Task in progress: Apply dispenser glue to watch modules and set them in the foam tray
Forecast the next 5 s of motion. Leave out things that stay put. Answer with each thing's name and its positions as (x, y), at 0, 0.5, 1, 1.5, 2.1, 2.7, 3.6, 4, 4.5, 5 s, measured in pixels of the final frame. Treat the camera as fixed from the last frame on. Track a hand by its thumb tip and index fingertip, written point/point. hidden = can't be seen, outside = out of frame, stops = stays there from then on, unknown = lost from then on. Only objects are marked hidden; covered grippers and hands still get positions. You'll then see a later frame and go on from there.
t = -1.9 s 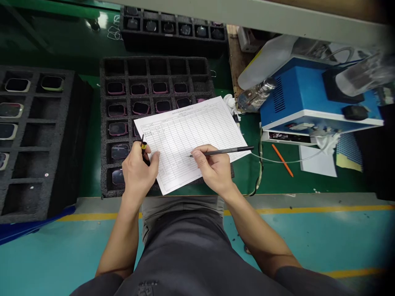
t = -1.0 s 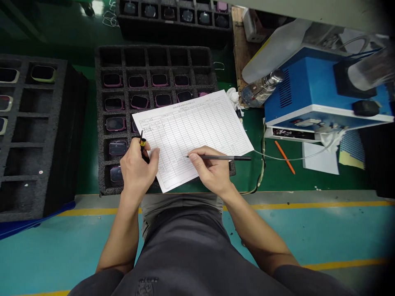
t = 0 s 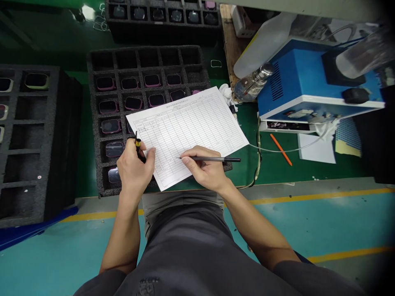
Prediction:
white printed log sheet: (186, 136) (187, 136) (186, 136) (186, 136) (186, 136) (186, 136) (189, 150) stops
black pen: (210, 159) (216, 159) (217, 153) (215, 150) (214, 151) (215, 149) (247, 138) (193, 108) (195, 115) (192, 116)
left hand: (151, 150)/(143, 152) (151, 150)/(143, 152) (152, 151)/(143, 152) (151, 151)/(143, 153) (151, 151)/(143, 153) (151, 151)/(143, 154) (150, 154)/(140, 160) (150, 149)/(144, 154) stops
right hand: (183, 158)/(181, 160) (190, 154)/(186, 154) (190, 151)/(187, 154) (189, 151)/(187, 155) (189, 151)/(186, 155) (190, 149)/(188, 155) (237, 126)/(238, 122) (169, 117)/(170, 124) (170, 123)/(173, 131) (169, 125)/(172, 132)

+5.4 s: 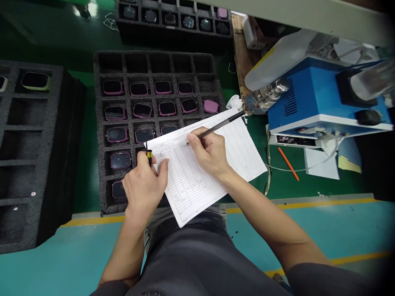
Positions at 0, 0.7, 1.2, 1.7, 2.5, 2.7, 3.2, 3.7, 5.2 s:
black pen: (215, 127) (212, 130) (218, 127) (216, 127) (221, 126) (222, 125) (221, 124) (214, 126) (205, 131)
right hand: (188, 134)/(189, 143) (185, 137)/(186, 144) (190, 134)/(190, 143) (189, 133)/(188, 140) (195, 130)/(195, 138) (196, 131)/(194, 138) (193, 130)/(192, 137) (189, 132)/(189, 139) (178, 139)/(179, 144)

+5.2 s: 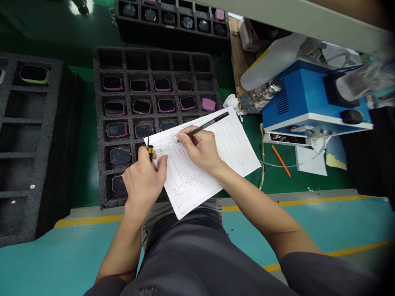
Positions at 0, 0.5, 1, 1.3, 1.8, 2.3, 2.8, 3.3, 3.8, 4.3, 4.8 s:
white printed log sheet: (201, 160) (202, 159) (201, 159) (197, 156) (203, 153) (201, 156) (199, 159) (200, 156) (197, 153) stops
black pen: (203, 127) (211, 124) (262, 115) (258, 137) (262, 142) (218, 147) (244, 132) (249, 161) (250, 158) (234, 159) (243, 161)
yellow and black screwdriver: (151, 151) (148, 151) (138, 155) (130, 153) (134, 151) (137, 150) (141, 152) (140, 150) (132, 161) (137, 152) (137, 152)
left hand: (162, 158)/(151, 158) (160, 157)/(151, 160) (157, 161)/(144, 162) (155, 158)/(140, 158) (159, 155)/(143, 157) (160, 156)/(144, 158) (159, 157)/(145, 160) (160, 156)/(145, 159) (159, 155)/(141, 164) (156, 155)/(142, 159) (157, 156)/(144, 159)
right hand: (178, 133)/(178, 139) (187, 128)/(184, 134) (238, 107)/(227, 103) (250, 126)/(247, 119) (250, 131)/(250, 123) (203, 132)/(193, 126) (226, 118)/(220, 113) (219, 156)/(209, 155) (223, 155)/(213, 154) (206, 162)/(203, 166) (211, 161)/(207, 164)

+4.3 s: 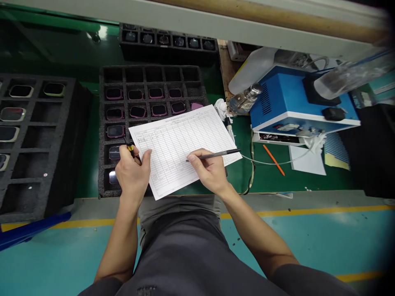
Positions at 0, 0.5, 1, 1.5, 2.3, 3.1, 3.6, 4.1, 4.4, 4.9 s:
black pen: (214, 155) (219, 155) (217, 159) (212, 162) (218, 157) (222, 154) (214, 154) stops
right hand: (189, 157)/(187, 162) (192, 155)/(190, 159) (191, 158)/(190, 161) (186, 161)/(184, 162) (192, 156)/(191, 161) (199, 154)/(194, 155) (191, 158)/(189, 161) stops

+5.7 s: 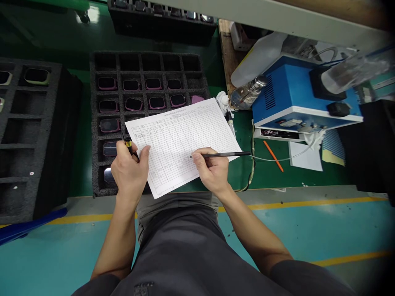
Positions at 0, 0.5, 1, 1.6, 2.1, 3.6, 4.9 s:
black pen: (220, 155) (217, 153) (223, 152) (202, 112) (193, 108) stops
right hand: (194, 154)/(192, 159) (193, 153)/(190, 158) (198, 152)/(193, 157) (179, 117)/(177, 123) (171, 112)/(171, 120) (170, 114)/(171, 122) (169, 114)/(171, 123)

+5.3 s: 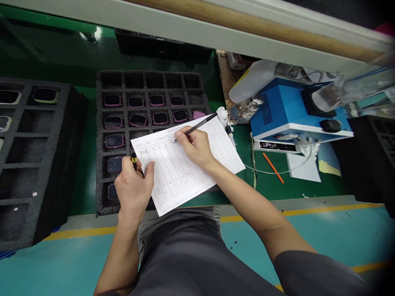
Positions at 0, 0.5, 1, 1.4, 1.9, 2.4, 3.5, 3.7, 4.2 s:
black pen: (196, 127) (201, 125) (230, 157) (230, 165) (232, 166) (227, 164) (228, 165) (225, 166) (232, 165)
right hand: (175, 133)/(175, 139) (179, 128)/(179, 136) (203, 158)/(202, 163) (204, 166)/(202, 171) (205, 165)/(200, 166) (204, 166)/(200, 170) (204, 166)/(199, 172) (203, 166)/(200, 170) (208, 165)/(203, 170)

